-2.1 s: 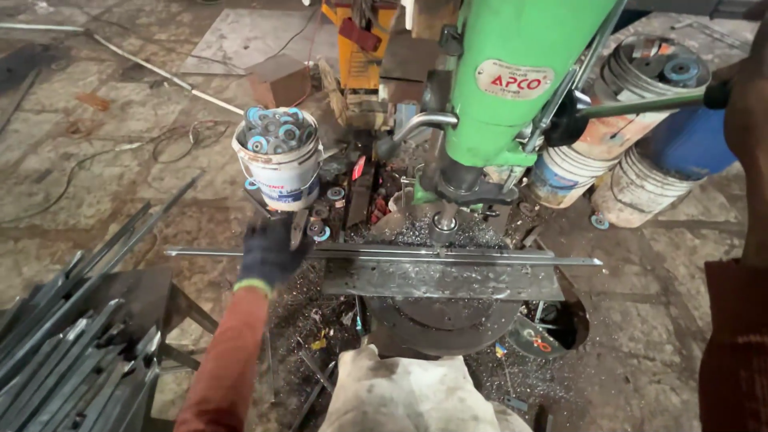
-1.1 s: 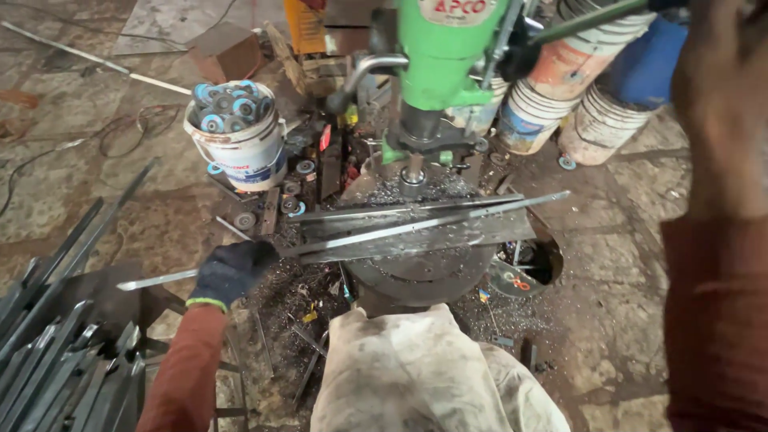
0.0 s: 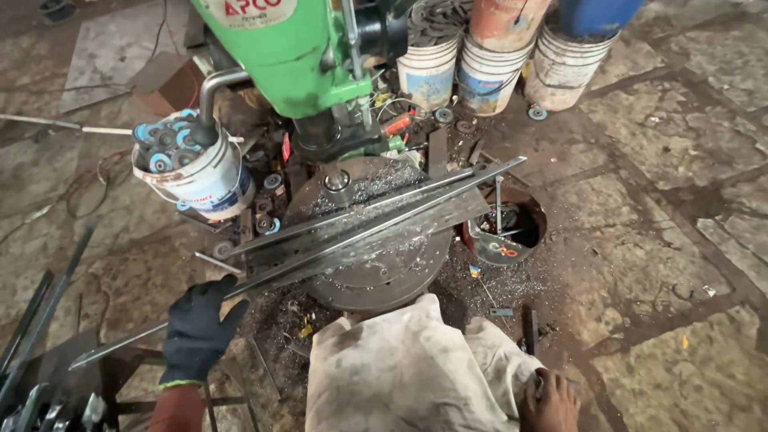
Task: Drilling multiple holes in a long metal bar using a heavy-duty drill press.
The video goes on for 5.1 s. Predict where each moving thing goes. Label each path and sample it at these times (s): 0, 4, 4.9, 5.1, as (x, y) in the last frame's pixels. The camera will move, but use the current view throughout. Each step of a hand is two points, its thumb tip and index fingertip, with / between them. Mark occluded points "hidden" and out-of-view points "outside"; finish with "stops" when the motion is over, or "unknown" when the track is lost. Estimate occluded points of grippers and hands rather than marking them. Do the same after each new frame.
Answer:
long narrow metal bar: (326, 251) (386, 228) stops
short flat steel bar: (529, 331) (491, 344) (441, 239) (415, 208)
left hand: (245, 304)/(233, 280) (376, 179)/(381, 175) (380, 173)/(391, 164) (382, 180)/(390, 174)
right hand: (528, 387)/(540, 370) (489, 368)/(485, 360) (425, 257)/(419, 254) (399, 225)/(403, 219)

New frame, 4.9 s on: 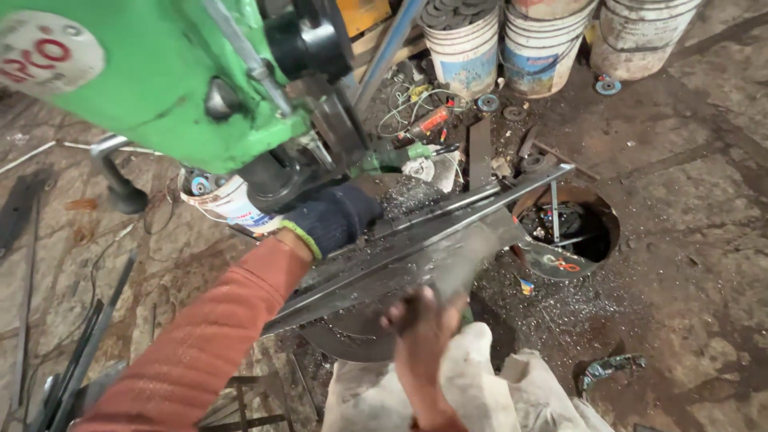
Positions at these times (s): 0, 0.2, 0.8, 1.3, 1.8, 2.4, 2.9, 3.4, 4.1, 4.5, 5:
short flat steel bar: (454, 276) (416, 246) (489, 249) (479, 250) (476, 287) (470, 288) (492, 280) (511, 277) (426, 252) (389, 222) (495, 301)
left hand: (386, 193)/(400, 181) (392, 199)/(402, 190) (381, 208)/(379, 206) (368, 206)/(373, 204) (373, 203)/(380, 202) (381, 214)/(387, 210) (381, 213)/(384, 213) (381, 207)/(383, 205) (383, 205)/(384, 203) (382, 198)/(385, 190) (387, 186)/(394, 168)
right hand: (437, 296)/(433, 287) (400, 264)/(409, 252) (471, 251)/(479, 249) (463, 258)/(469, 256) (455, 310)/(460, 304) (448, 307)/(455, 302) (457, 279)/(475, 278) (471, 272)/(490, 271) (405, 249)/(409, 247) (381, 247)/(382, 251) (470, 308)/(484, 304)

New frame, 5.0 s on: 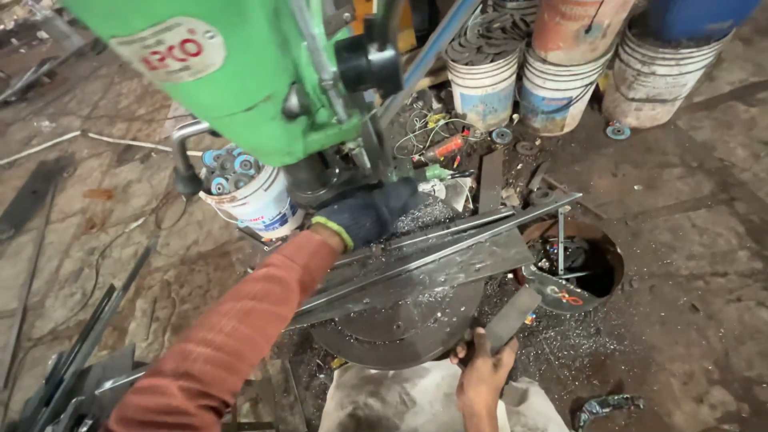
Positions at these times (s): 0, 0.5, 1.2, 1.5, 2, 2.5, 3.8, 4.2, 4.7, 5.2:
short flat steel bar: (504, 324) (504, 328) (511, 326) (509, 323) (428, 276) (424, 256) (403, 245) (414, 239) (421, 221) (403, 247)
left hand: (410, 203)/(417, 186) (393, 217)/(397, 217) (377, 225)/(384, 221) (382, 222)/(391, 221) (424, 220)/(436, 209) (403, 226)/(415, 219) (385, 221)/(395, 216) (377, 214)/(381, 213) (380, 214)/(382, 214) (372, 203)/(374, 202)
right hand: (479, 328)/(492, 326) (477, 336)/(488, 332) (482, 339)/(494, 335) (480, 337)/(492, 331) (427, 292)/(427, 288) (415, 274)/(413, 275) (439, 263)/(424, 259) (426, 264)/(416, 264) (413, 246)/(410, 249) (394, 267)/(396, 269)

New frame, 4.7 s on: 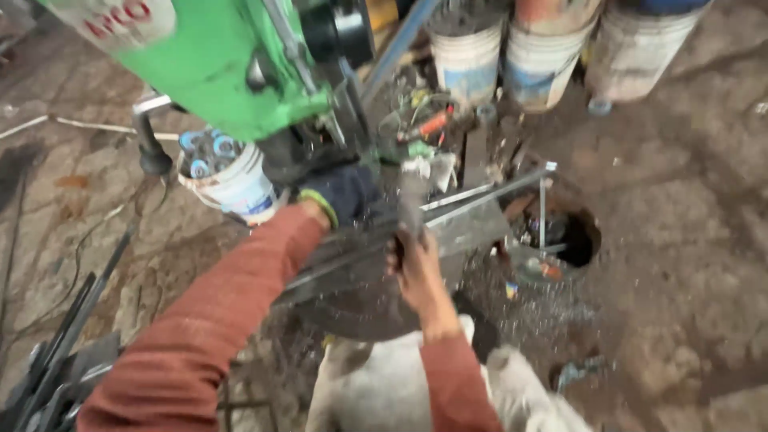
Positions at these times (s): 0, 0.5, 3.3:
short flat steel bar: (412, 214) (394, 241) hidden
left hand: (371, 207)/(373, 207) (363, 197)/(365, 196) (231, 21)/outside
right hand: (404, 239)/(401, 242) (385, 260)/(387, 262) outside

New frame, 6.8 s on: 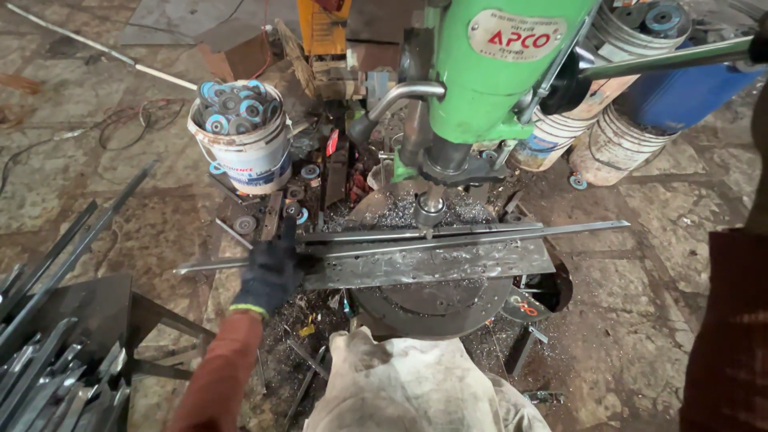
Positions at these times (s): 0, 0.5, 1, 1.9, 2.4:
long narrow metal bar: (406, 245) (418, 246) (418, 242) (430, 240) (427, 238)
left hand: (318, 262)/(298, 219) (314, 260)/(303, 245) (331, 255)/(299, 245) (333, 261)/(297, 234) (309, 245)/(299, 247)

